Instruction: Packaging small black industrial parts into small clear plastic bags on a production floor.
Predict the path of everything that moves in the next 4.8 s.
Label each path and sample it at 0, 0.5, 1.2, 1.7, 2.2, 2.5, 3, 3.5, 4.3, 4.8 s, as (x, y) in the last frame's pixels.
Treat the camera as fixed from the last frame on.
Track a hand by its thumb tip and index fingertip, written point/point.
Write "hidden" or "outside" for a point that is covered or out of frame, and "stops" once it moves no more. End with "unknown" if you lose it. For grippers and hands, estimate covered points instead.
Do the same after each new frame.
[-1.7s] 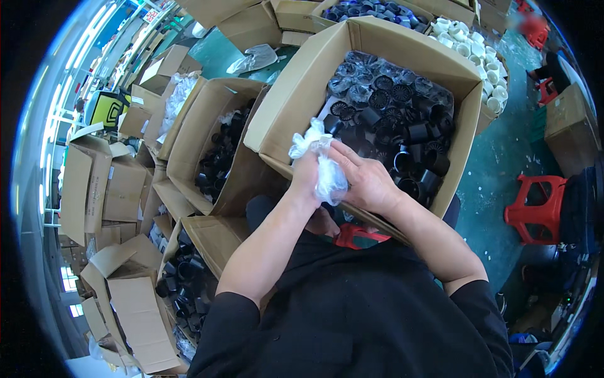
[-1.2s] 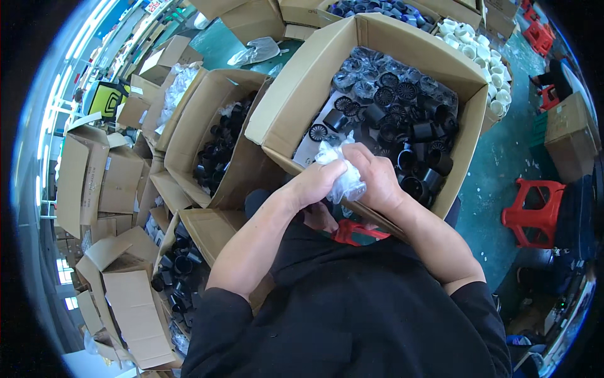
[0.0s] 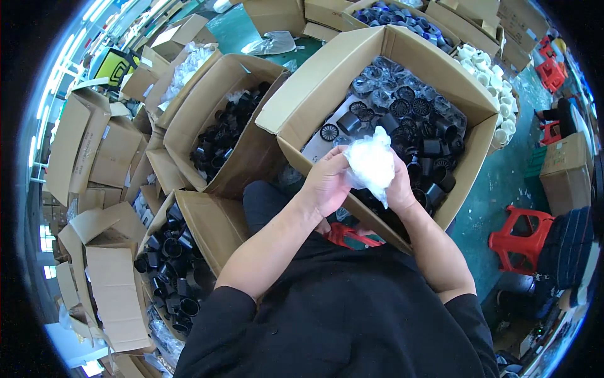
bunch of clear plastic bags: (370, 163) (369, 164) (381, 165) (366, 146) (372, 153) (373, 157) (364, 160) (370, 167) (392, 161) (378, 182)
left hand: (354, 156)/(356, 149) (350, 154)/(351, 149) (365, 155)/(366, 149) (352, 148)/(353, 142) (350, 161)/(350, 153) (353, 162)/(357, 146) (342, 147)/(353, 141) (357, 147)/(364, 147) (368, 150)/(372, 155) (359, 160)/(368, 159)
right hand: (364, 175)/(364, 151) (361, 164)/(357, 147) (372, 156)/(363, 148) (369, 160)/(364, 148) (386, 150)/(377, 142) (388, 150)/(372, 142) (370, 164)/(359, 155) (374, 171)/(368, 152) (397, 162)/(380, 144) (378, 172)/(366, 160)

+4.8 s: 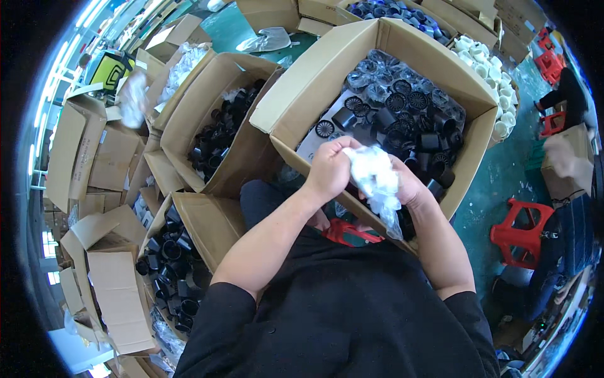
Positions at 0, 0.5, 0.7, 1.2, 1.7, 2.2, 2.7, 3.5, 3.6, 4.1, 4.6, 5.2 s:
bunch of clear plastic bags: (375, 180) (373, 174) (391, 174) (378, 174) (382, 183) (364, 162) (375, 151) (367, 164) (367, 163) (401, 172) (252, 152) (85, 250)
left hand: (354, 158)/(363, 157) (352, 153)/(358, 154) (352, 160)/(353, 154) (352, 169)/(359, 155) (356, 160)/(365, 149) (338, 152)/(343, 145) (361, 155)/(362, 142) (353, 160)/(363, 152) (354, 160)/(364, 158) (385, 179)/(393, 158) (251, 155)/(230, 137) (76, 253)/(70, 256)
right hand: (374, 169)/(362, 157) (374, 180)/(365, 165) (381, 174)/(371, 161) (372, 167)/(365, 152) (370, 175)/(362, 163) (375, 155)/(370, 140) (382, 148)/(384, 136) (372, 154)/(369, 140) (373, 150)/(373, 137) (404, 150)/(392, 142) (390, 147)/(369, 138) (402, 129)/(387, 121)

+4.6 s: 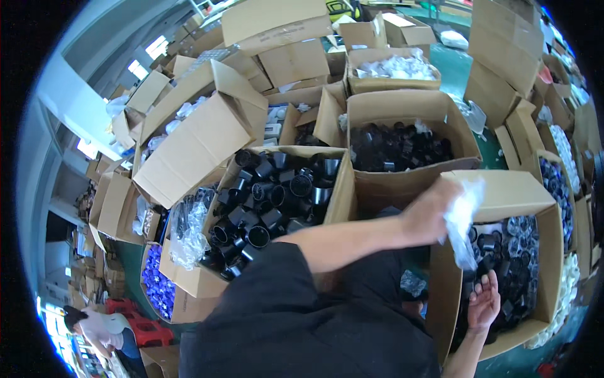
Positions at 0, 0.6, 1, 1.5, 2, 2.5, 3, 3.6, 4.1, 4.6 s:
bunch of clear plastic bags: (462, 217) (208, 85) (214, 84) (204, 92) hidden hidden hidden hidden hidden hidden
black plastic cup: hidden hidden hidden (467, 290) (464, 283) (471, 286) (489, 256) (489, 266) stops
left hand: (455, 215)/(465, 195) (198, 77)/(189, 72) (213, 93)/(203, 100) (232, 114)/(234, 110) (419, 192)/(433, 179) (460, 289)/(467, 272) (494, 260)/(484, 260) (496, 248)/(496, 259) (498, 264)/(497, 259) (487, 283)/(499, 257)
right hand: (495, 289)/(491, 271) (507, 284)/(505, 270) (508, 292)/(506, 277) (507, 293)/(506, 287) (473, 292)/(476, 286) (483, 291)/(482, 290) (469, 332)/(472, 337) (452, 321)/(456, 317) (451, 318)/(452, 317) (474, 322)/(477, 321)

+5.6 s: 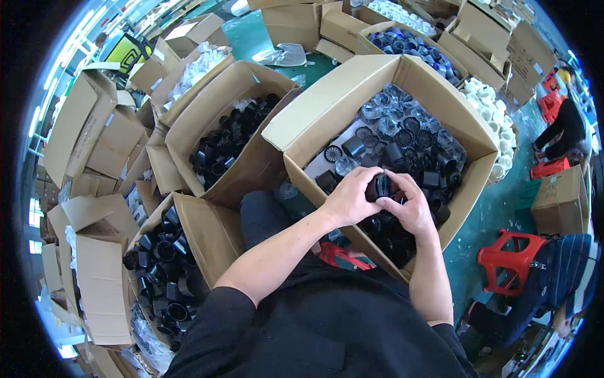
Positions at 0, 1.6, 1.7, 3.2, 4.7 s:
black plastic cup: (376, 188) (348, 263) (348, 251) (353, 163) (367, 190)
left hand: (381, 204)/(381, 172) (359, 250)/(364, 242) (354, 237)/(359, 231) (362, 181)/(357, 149) (372, 205)/(373, 174)
right hand: (380, 201)/(388, 175) (338, 265)/(342, 216) (339, 253)/(343, 205) (380, 194)/(384, 191) (376, 198)/(380, 175)

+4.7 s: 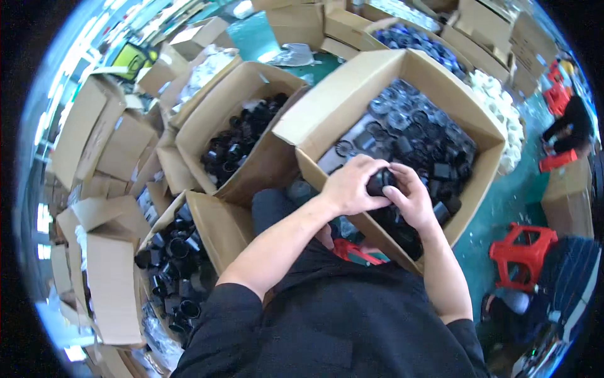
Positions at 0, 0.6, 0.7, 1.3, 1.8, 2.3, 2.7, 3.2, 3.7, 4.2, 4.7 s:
black plastic cup: (379, 182) (373, 169) (373, 180) (366, 204) (364, 214) (378, 234) (380, 265) (376, 307) (255, 158) (210, 174) hidden
black round slotted cap: (390, 180) (407, 177) (399, 185) (379, 205) (375, 214) (390, 231) hidden hidden hidden hidden hidden
left hand: (384, 197)/(385, 166) (383, 184)/(373, 160) (377, 185)/(370, 167) (358, 195)/(364, 182) (356, 193)/(367, 191) (382, 228)/(385, 213) (392, 260)/(405, 230) (388, 309)/(387, 296) (243, 150)/(246, 148) (200, 170)/(210, 165) (249, 144)/(247, 141)
right hand: (389, 191)/(392, 167) (397, 192)/(402, 162) (388, 200)/(397, 166) (369, 226)/(376, 186) (369, 236)/(375, 198) (387, 230)/(390, 210) (360, 291)/(364, 273) (371, 284)/(380, 230) (417, 198)/(411, 189) (410, 197)/(405, 195) (421, 202)/(427, 199)

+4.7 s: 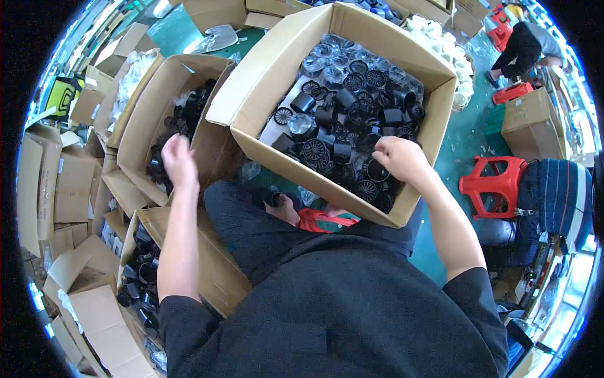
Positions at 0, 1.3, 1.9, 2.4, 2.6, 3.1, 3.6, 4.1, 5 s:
glossy black plastic cup: hidden hidden (331, 140) (323, 129) (327, 127) (319, 162) (160, 266) (175, 201) (190, 165)
small black plastic cylinder: hidden hidden (356, 148) (346, 131) (347, 125) (353, 130) (347, 131) stops
left hand: (182, 142)/(180, 139) (333, 141)/(328, 136) (339, 151)/(328, 147) (316, 107)/(334, 119) (325, 109)/(338, 122) (320, 173)/(312, 151) (157, 265)/(148, 258) (177, 229)/(171, 216) (198, 186)/(195, 180)
right hand: (377, 152)/(382, 148) (353, 153)/(359, 152) (360, 157)/(359, 149) (356, 131)/(354, 118) (347, 141)/(348, 113) (353, 140)/(353, 117) (349, 141)/(349, 122) stops

